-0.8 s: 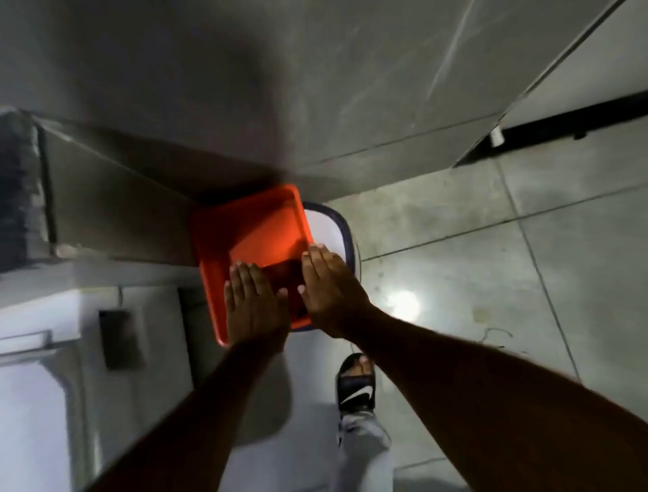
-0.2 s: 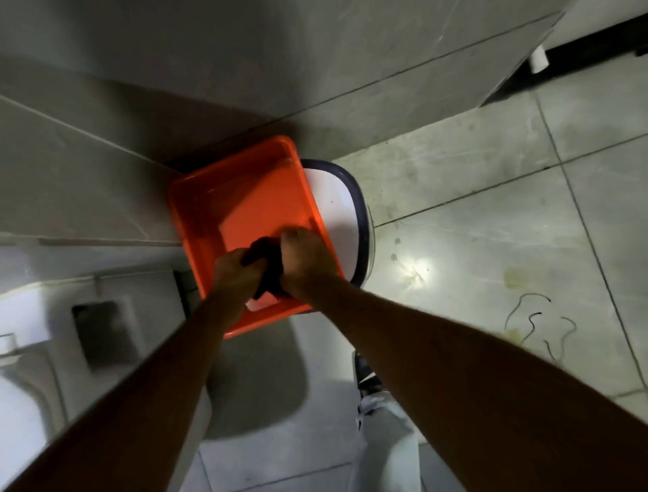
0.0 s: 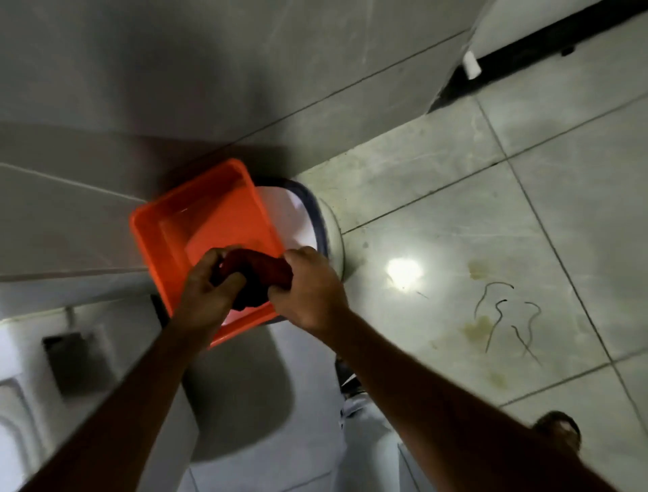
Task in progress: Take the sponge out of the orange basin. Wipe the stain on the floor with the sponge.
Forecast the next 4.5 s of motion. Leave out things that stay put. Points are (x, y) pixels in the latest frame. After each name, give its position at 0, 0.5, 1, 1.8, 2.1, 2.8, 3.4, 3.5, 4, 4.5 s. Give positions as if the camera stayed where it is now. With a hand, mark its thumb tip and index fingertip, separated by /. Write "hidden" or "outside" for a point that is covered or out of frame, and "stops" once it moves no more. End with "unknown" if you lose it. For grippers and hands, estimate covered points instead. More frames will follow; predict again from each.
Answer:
dark red sponge cloth: (254, 275) (530, 340) (517, 365) (526, 327) (449, 354) (483, 332) (526, 289) (523, 270) (494, 253) (507, 259)
left hand: (243, 278)/(243, 267) (526, 340)/(503, 314) (428, 321)/(439, 285) (425, 324)/(437, 276) (424, 323)/(436, 276) (423, 323)/(435, 275) (425, 326)/(438, 269) stops
right hand: (272, 289)/(285, 275) (552, 348)/(546, 324) (523, 368)/(540, 352) (503, 326)/(531, 312) (445, 375)/(435, 349) (467, 346)/(477, 320) (506, 298)/(518, 274) (500, 272)/(523, 251) (476, 264)/(485, 238) (486, 269)/(498, 243)

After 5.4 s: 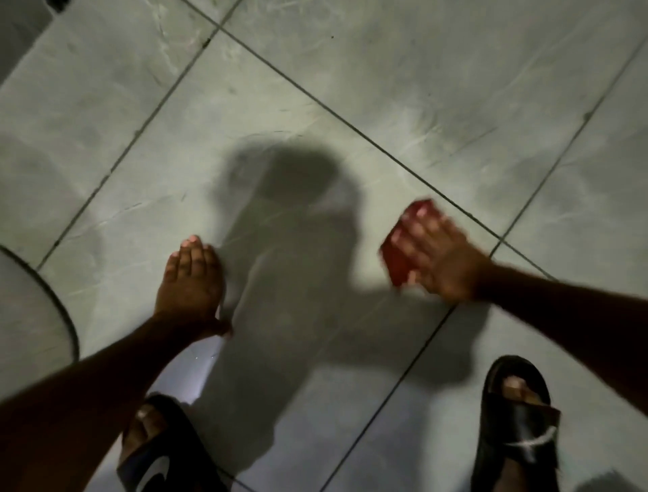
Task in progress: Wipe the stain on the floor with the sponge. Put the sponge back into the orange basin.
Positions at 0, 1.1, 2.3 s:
dark red sponge cloth: (415, 241) (322, 312) hidden
right hand: (407, 272)/(399, 229) (297, 343)/(307, 295) unknown

